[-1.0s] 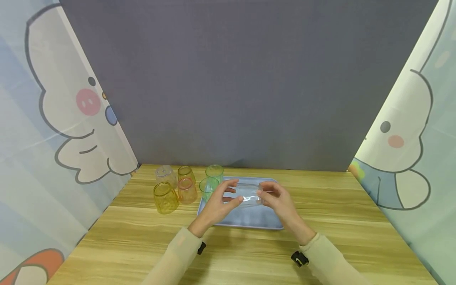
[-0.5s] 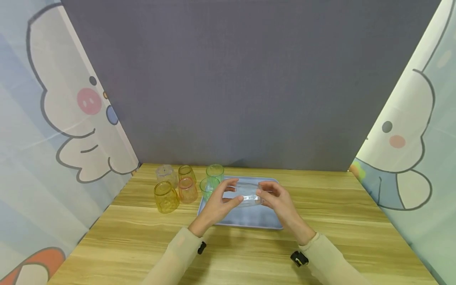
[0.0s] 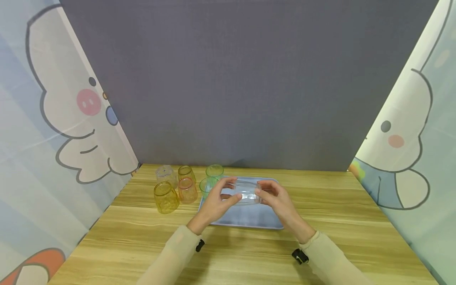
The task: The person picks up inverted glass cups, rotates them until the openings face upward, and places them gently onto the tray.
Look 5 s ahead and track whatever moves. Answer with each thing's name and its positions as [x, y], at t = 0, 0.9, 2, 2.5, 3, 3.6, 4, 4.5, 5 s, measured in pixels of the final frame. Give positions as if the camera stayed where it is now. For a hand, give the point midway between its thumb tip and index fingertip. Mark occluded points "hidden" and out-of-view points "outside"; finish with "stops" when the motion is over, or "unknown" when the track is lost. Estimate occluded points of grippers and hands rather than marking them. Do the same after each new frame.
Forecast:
clear glass cup: [246, 193] [245, 191] [238, 190] [237, 188] [236, 186] [235, 185] stops
right hand: [257, 190] [258, 190] [262, 207] [263, 213] [264, 217] [266, 221] [267, 226] [269, 231] [271, 234]

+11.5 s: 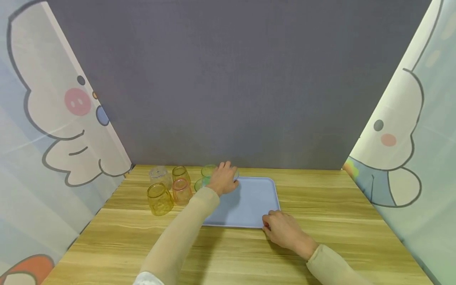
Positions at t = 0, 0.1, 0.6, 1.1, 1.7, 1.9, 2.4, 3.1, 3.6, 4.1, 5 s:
left hand: [236, 177] [236, 177] [235, 179] [234, 178] [231, 176] [230, 176] [220, 177] [201, 183] [188, 183] [183, 186] [183, 184]

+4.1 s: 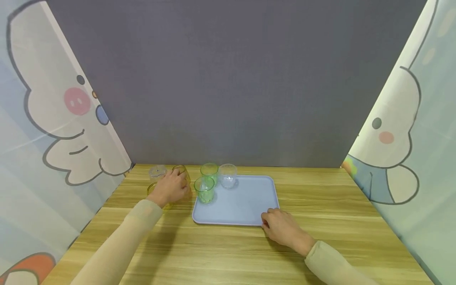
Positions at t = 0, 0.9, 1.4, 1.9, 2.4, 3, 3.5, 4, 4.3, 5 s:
pink glass cup: [182, 191] [183, 191] [184, 189] [182, 183] [184, 176] [190, 172] [196, 171] [199, 170] [201, 170] [206, 175]
left hand: [182, 185] [183, 183] [183, 181] [181, 178] [182, 172] [188, 168] [192, 169] [194, 169] [196, 169] [201, 173]
right hand: [266, 233] [266, 233] [266, 232] [266, 230] [262, 224] [258, 216] [257, 210] [254, 204] [254, 201] [252, 198]

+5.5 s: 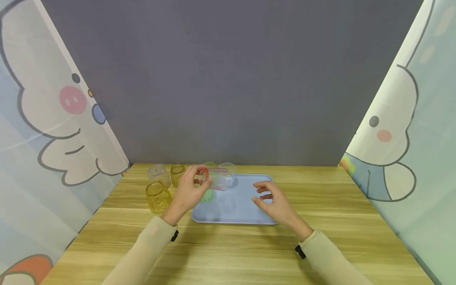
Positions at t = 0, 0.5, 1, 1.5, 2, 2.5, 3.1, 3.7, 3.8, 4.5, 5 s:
pink glass cup: [215, 178] [217, 178] [221, 181] [227, 183] [231, 187] [232, 190] [236, 191] [237, 192] [237, 192] [237, 189] [236, 188]
left hand: [208, 176] [208, 176] [212, 179] [217, 179] [222, 184] [224, 187] [227, 187] [227, 188] [227, 188] [223, 185] [217, 182]
right hand: [253, 195] [252, 192] [249, 188] [251, 185] [251, 185] [248, 186] [248, 187] [247, 188] [247, 188] [247, 186] [246, 184]

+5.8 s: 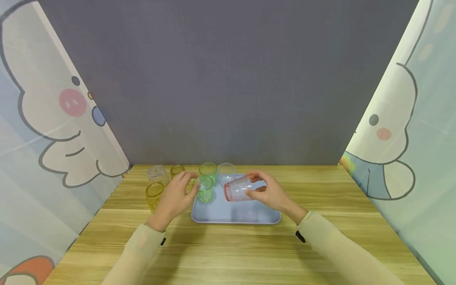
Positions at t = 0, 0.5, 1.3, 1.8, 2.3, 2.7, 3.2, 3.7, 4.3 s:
pink glass cup: [239, 189] [241, 189] [246, 186] [247, 185] [247, 184] [248, 183] [248, 180] [248, 174] [248, 172]
left hand: [196, 183] [181, 183] [165, 182] [162, 182] [161, 186] stops
right hand: [246, 186] [245, 187] [247, 185] [246, 184] [246, 183] [247, 181] [247, 179] [246, 172] [244, 170]

